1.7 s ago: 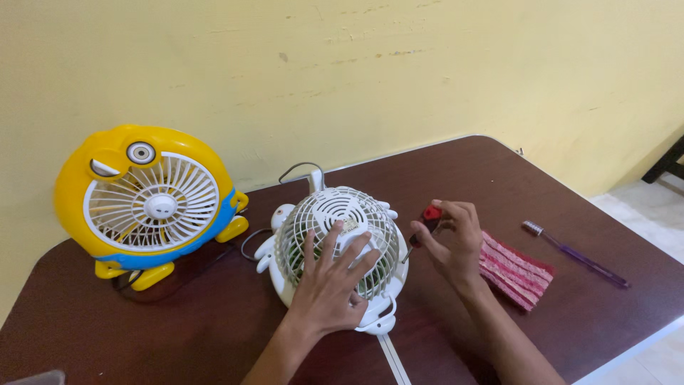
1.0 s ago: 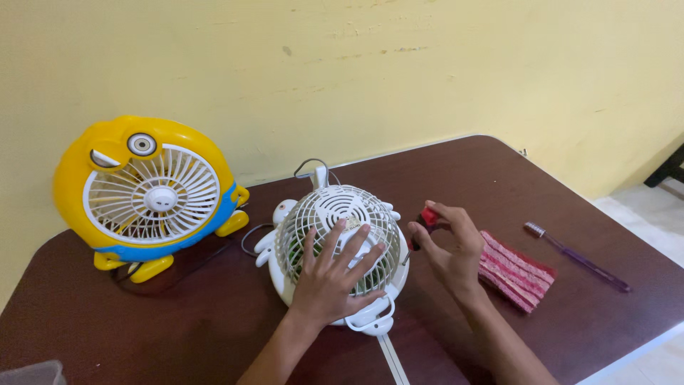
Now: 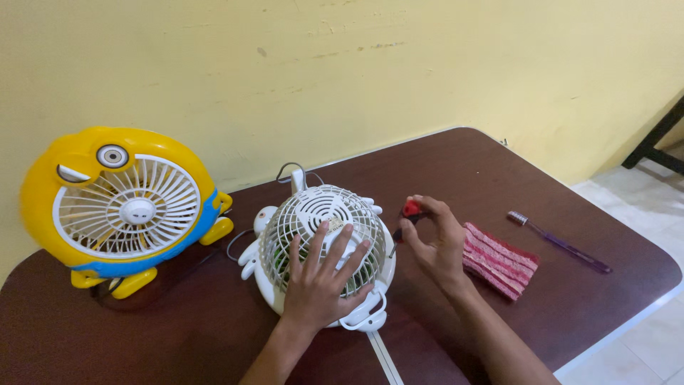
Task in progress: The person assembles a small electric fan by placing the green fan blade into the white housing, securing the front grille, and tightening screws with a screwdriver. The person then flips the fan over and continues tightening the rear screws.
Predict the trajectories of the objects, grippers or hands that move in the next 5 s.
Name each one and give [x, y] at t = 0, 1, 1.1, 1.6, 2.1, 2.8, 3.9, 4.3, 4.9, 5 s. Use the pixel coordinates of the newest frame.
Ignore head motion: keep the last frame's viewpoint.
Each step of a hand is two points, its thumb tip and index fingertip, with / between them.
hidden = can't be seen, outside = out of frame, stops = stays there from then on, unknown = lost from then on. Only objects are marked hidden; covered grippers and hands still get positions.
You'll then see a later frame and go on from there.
left hand: [373, 288]/[367, 243] [374, 284]/[369, 242] [373, 284]/[369, 242] [374, 284]/[369, 241] [378, 283]/[372, 242] [377, 284]/[373, 242] [373, 281]/[370, 240] [369, 286]/[370, 238] [360, 278]/[350, 229] [360, 279]/[351, 230]

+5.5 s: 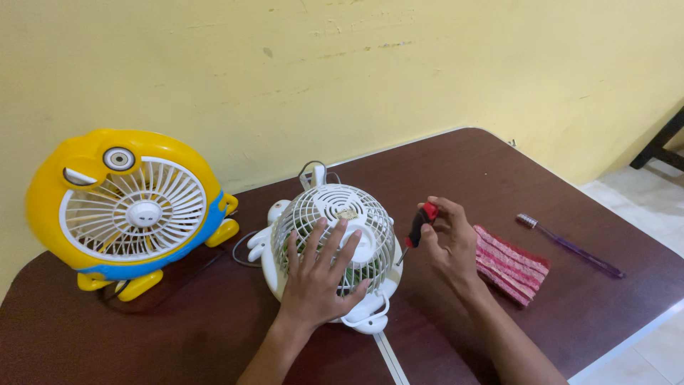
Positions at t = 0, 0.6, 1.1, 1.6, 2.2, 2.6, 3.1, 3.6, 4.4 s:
small white fan with green blade: [331, 249] [333, 251] [333, 251] [333, 248] [333, 247] [321, 230] stops
red and black screwdriver: [417, 229] [422, 235] [421, 233] [418, 230] [436, 223] [410, 241] [400, 251] [397, 253] [402, 256]
left hand: [366, 283]/[357, 234] [369, 284]/[358, 239] [368, 284]/[357, 236] [361, 337]/[355, 234] [368, 297]/[360, 240] [352, 268]/[329, 220] [358, 274]/[346, 227] [358, 274]/[349, 229] [352, 270]/[334, 217]
right hand: [423, 223]/[435, 197] [421, 222]/[432, 204] [434, 222]/[436, 201] [428, 218]/[431, 200] [439, 214]/[464, 191] [408, 240]/[427, 210] [396, 252]/[415, 224] [397, 252]/[407, 228] [400, 250]/[416, 230]

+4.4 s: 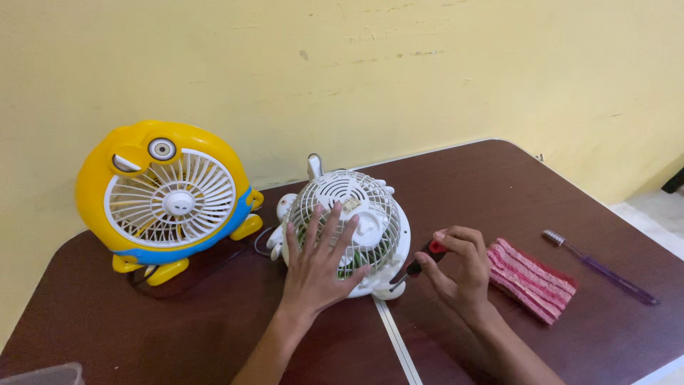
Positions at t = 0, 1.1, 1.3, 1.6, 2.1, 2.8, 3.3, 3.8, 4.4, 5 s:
red and black screwdriver: [421, 261] [422, 250] [421, 248] [412, 259] [416, 256] [424, 252] [429, 251] [442, 238] [466, 232] [441, 238]
left hand: [369, 272]/[354, 219] [363, 270]/[344, 218] [365, 272]/[344, 219] [362, 271]/[343, 219] [363, 272]/[342, 220] [364, 274]/[346, 221] [366, 274]/[351, 221] [356, 285]/[361, 233] [350, 277]/[336, 214] [378, 287]/[377, 237]
right hand: [419, 254]/[436, 236] [428, 241]/[440, 218] [435, 241]/[438, 214] [415, 259]/[427, 232] [417, 258]/[432, 231] [420, 251]/[438, 222] [419, 248]/[444, 212] [444, 233]/[463, 208] [475, 231]/[510, 215] [441, 237]/[467, 215]

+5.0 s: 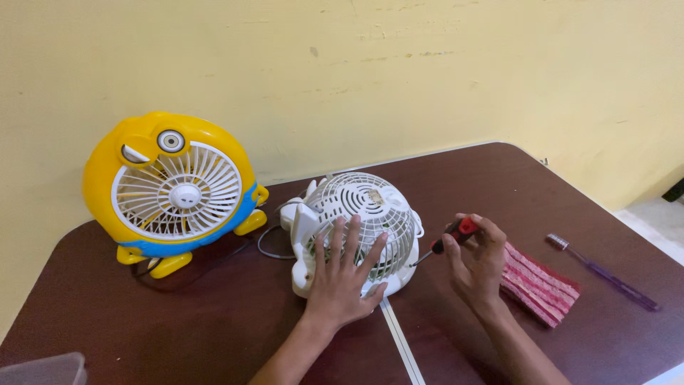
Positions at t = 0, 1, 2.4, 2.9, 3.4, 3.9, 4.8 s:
red and black screwdriver: [449, 238] [443, 239] [437, 236] [437, 232] stops
left hand: [383, 286]/[384, 236] [340, 243]/[329, 200] [394, 293]/[400, 248] [349, 248]/[345, 207] [380, 274]/[384, 229] [393, 293]/[400, 249] [351, 256]/[349, 212]
right hand: [448, 238]/[476, 216] [443, 238]/[467, 221] [441, 233]/[461, 213] stops

